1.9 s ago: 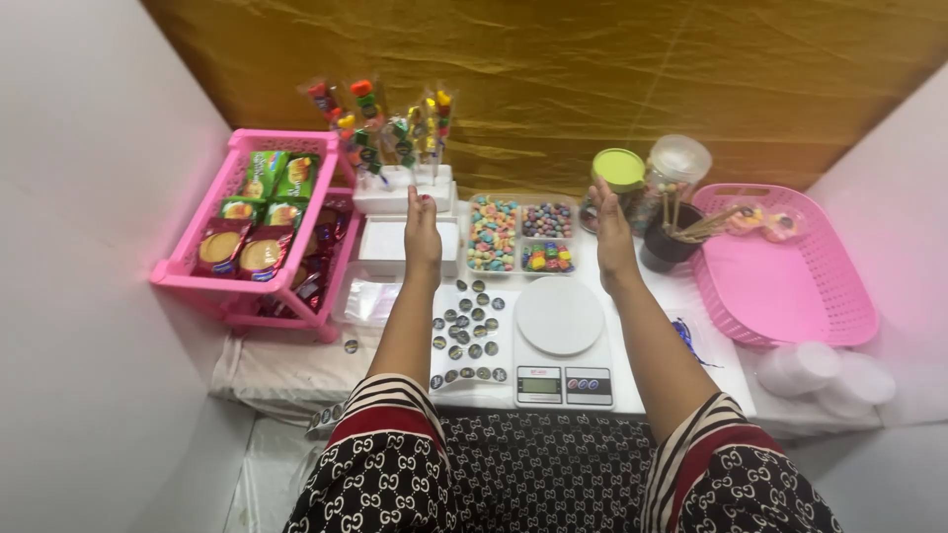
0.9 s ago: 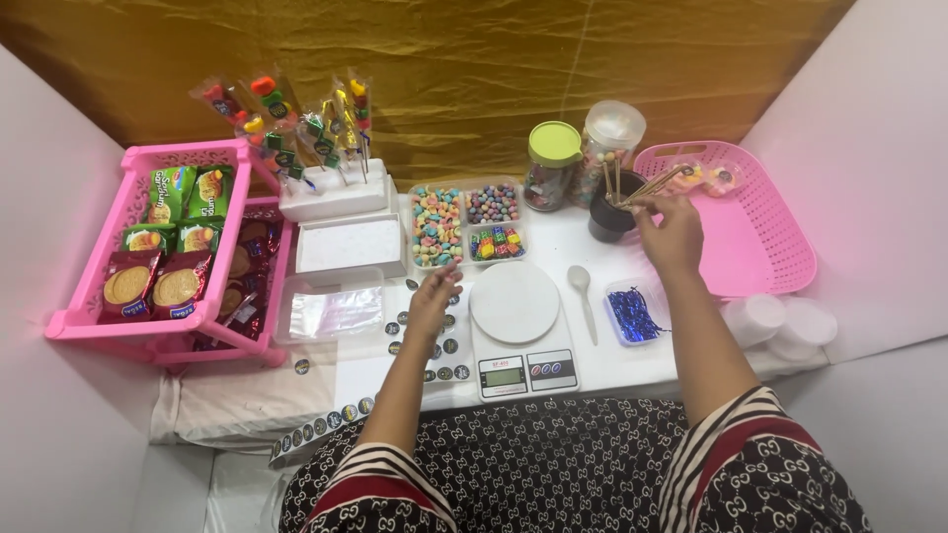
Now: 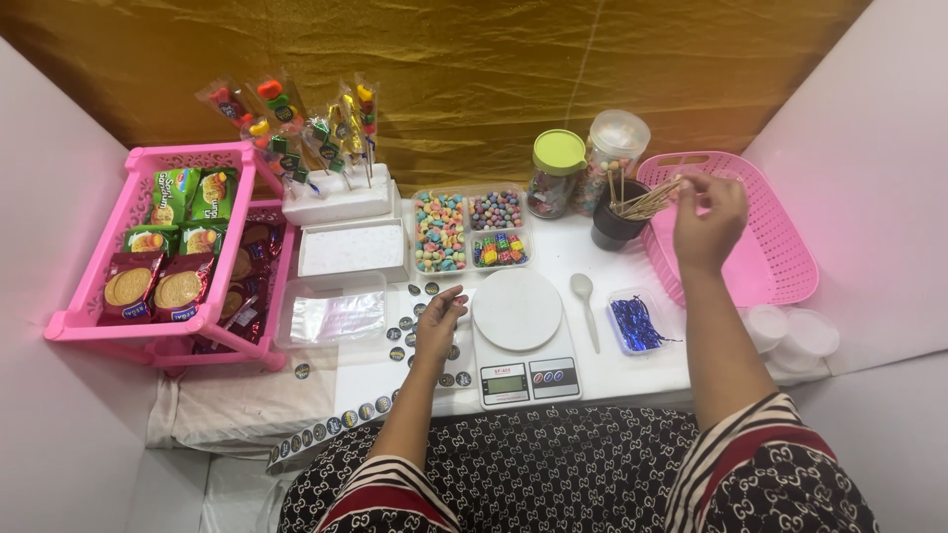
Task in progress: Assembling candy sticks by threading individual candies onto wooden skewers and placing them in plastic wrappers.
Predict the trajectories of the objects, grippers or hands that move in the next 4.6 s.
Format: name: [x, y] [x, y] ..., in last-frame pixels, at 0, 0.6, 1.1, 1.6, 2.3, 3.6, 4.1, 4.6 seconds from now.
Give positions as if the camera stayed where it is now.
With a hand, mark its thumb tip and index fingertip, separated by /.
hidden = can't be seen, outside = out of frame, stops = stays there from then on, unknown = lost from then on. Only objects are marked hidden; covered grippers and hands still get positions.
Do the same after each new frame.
wooden skewer: [652, 194] [535, 287] [527, 305] [523, 315] [522, 312] [537, 312] [530, 307] [528, 304]
left hand: [460, 303]/[460, 288] [463, 313]/[464, 297] [481, 320]/[479, 298] [484, 263]/[485, 245] [480, 255]/[483, 252] [492, 305]/[490, 301] stops
right hand: [682, 186]/[684, 182] [588, 277]/[588, 272] [577, 294]/[575, 294] [555, 314]/[559, 302] [557, 308]/[556, 301] [574, 311]/[570, 308] [570, 309]/[565, 307] [562, 305]/[557, 302]

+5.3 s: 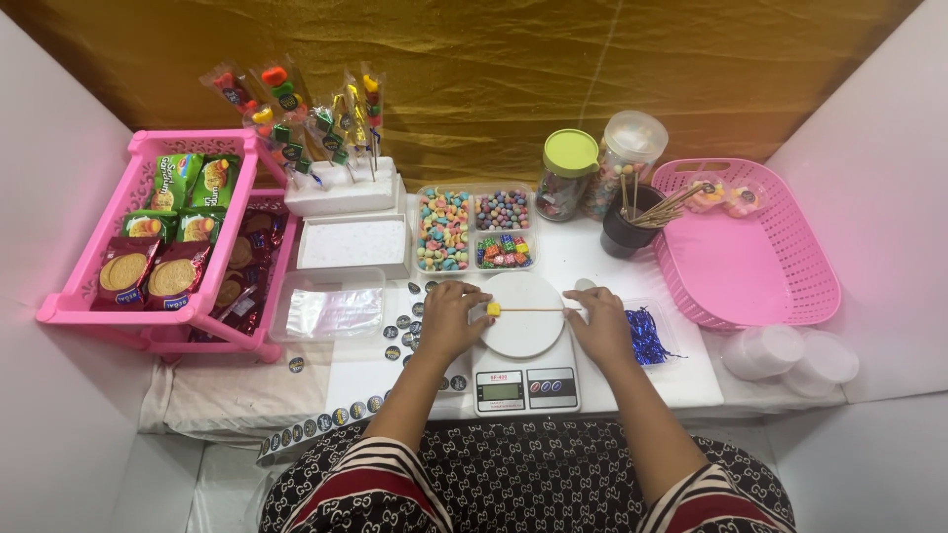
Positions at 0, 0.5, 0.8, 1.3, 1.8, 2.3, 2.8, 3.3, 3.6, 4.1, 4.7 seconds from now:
yellow cube candy: [493, 309] [499, 308] [505, 309] [510, 310] [508, 311] [506, 308] [506, 309] [511, 308] stops
left hand: [488, 319]/[488, 298] [493, 318]/[494, 303] [501, 320]/[500, 305] [508, 324]/[504, 302] [511, 267]/[516, 254] [520, 264]/[514, 250] [513, 267]/[511, 261] [494, 311]/[494, 296] [485, 301]/[501, 291] [485, 308]/[488, 296] [488, 307]/[491, 297]
right hand: [569, 310]/[566, 296] [584, 311]/[577, 305] [582, 312]/[575, 305] [581, 311]/[576, 306] [579, 312]/[573, 307] [577, 312]/[571, 308] [577, 312]/[572, 308] [582, 315]/[576, 310] [589, 314]/[584, 309] [592, 314]/[587, 309] [586, 310]/[579, 305]

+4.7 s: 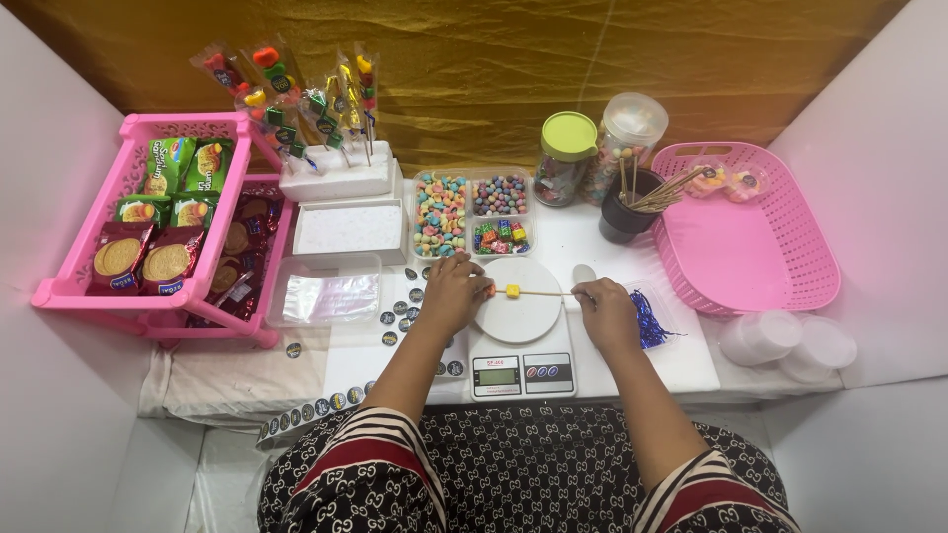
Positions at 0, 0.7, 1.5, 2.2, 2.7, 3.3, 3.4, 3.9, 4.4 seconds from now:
orange-red cube candy: [490, 290] [492, 289] [493, 289] [495, 289] [492, 291] [516, 295] [515, 294] [509, 286] [503, 287]
left hand: [485, 294]/[488, 284] [487, 295]/[491, 284] [486, 262]/[485, 242] [507, 239]/[499, 227] [496, 247]/[492, 233] [482, 279]/[482, 267] [480, 289]/[490, 270] [490, 295]/[492, 279] [490, 295]/[492, 280]

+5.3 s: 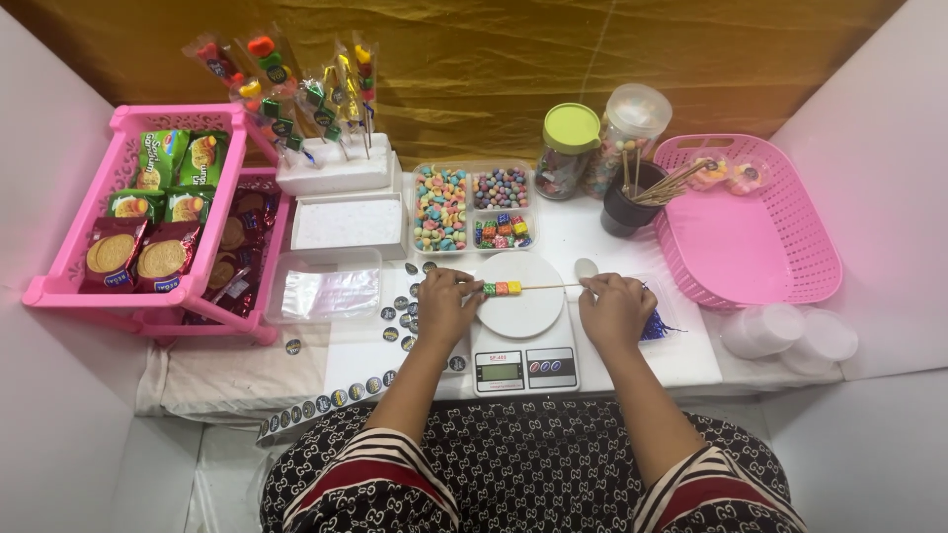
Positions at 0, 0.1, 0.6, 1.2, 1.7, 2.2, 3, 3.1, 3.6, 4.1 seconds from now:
left hand: [480, 298]/[480, 286] [478, 298]/[479, 287] [478, 298]/[479, 286] [519, 299]/[516, 275] [513, 296]/[511, 280] [514, 297]/[510, 280] [482, 311]/[465, 281] [481, 310]/[467, 286] [482, 320]/[476, 299] [500, 332]/[491, 332]
right hand: [591, 295]/[584, 285] [591, 296]/[583, 288] [590, 296]/[584, 290] [586, 294]/[584, 288] [584, 294]/[583, 289] [587, 294]/[584, 287] [581, 294]/[581, 280] [571, 298]/[572, 284] [547, 309]/[548, 307] [545, 310]/[547, 309]

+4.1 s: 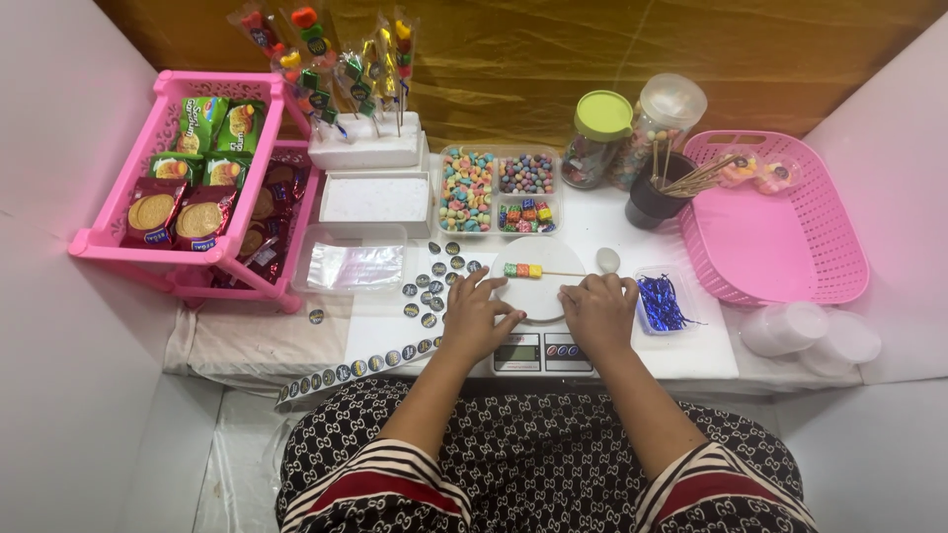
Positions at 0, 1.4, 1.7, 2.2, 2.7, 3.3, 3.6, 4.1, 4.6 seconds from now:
clear plastic wrapper: hidden [376, 237] [420, 256] [491, 273] [503, 269] [450, 277] [449, 270] [440, 273] [435, 271]
left hand: [521, 315]/[512, 314] [391, 230]/[376, 216] [435, 231]/[414, 212] [486, 257]/[484, 260] [522, 302]/[518, 294] [479, 274]/[473, 278] [472, 269]/[466, 273] [460, 265]/[456, 271] [447, 260]/[453, 274]
right hand: [567, 295]/[568, 295] [569, 292]/[568, 287] [552, 284]/[553, 270] [512, 304]/[512, 292] [530, 291]/[528, 286] [583, 282]/[579, 271] [586, 286]/[581, 281] [587, 277]/[584, 276] [575, 282]/[574, 282]

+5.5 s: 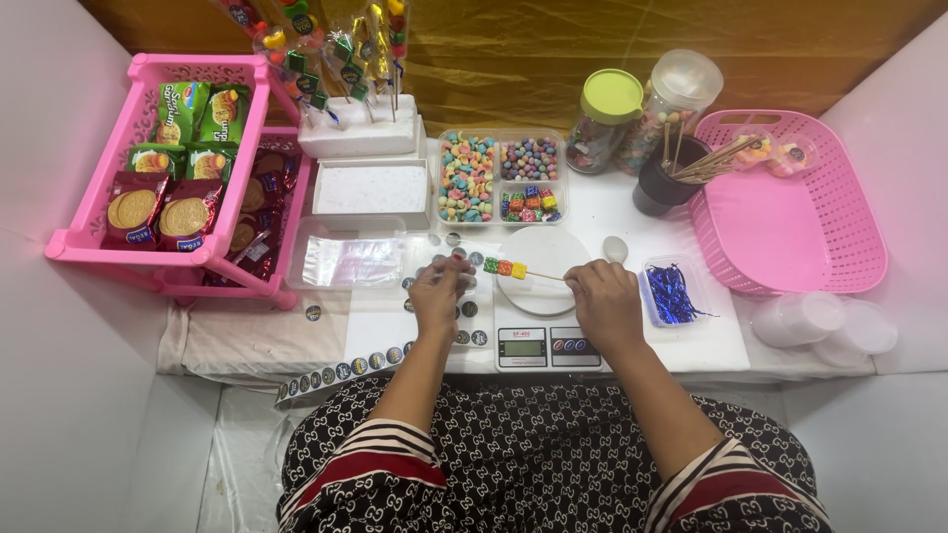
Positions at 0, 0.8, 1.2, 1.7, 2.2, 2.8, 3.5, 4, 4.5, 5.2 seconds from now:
wooden skewer: [529, 274] [514, 273] [506, 276] [502, 279] [500, 275] [497, 270] [497, 274] [499, 279] [533, 302] [536, 290]
yellow cube candy: [518, 271] [499, 266] [487, 262] [489, 267] [486, 261] [484, 254] [483, 260] [490, 264] [531, 293] [539, 281]
orange-red cube candy: [505, 268] [485, 260] [473, 255] [473, 253] [471, 245] [475, 242] [474, 248] [484, 251] [531, 280] [542, 268]
green cube candy: [490, 265] [472, 252] [462, 247] [461, 244] [461, 236] [464, 231] [464, 236] [476, 237] [529, 263] [545, 253]
clear plastic wrapper: [443, 262] [472, 254] [467, 251] [477, 253] [477, 249] [476, 242] [476, 247] [484, 249] [530, 274] [542, 264]
left hand: [459, 250]/[461, 264] [504, 273]/[502, 272] [487, 272]/[488, 269] [513, 283]/[511, 272] [497, 273]/[506, 263] [497, 272]/[508, 260] [501, 267]/[509, 269] [503, 276]/[510, 281] [533, 311]/[533, 318] [534, 297]/[529, 284]
right hand: [572, 279]/[570, 279] [547, 292]/[542, 288] [538, 311]/[539, 309] [536, 313]/[538, 312] [530, 311]/[533, 309] [522, 317]/[522, 316] [524, 313]/[523, 310] [542, 300]/[548, 283] [522, 304]/[526, 295] [531, 286]/[535, 279]

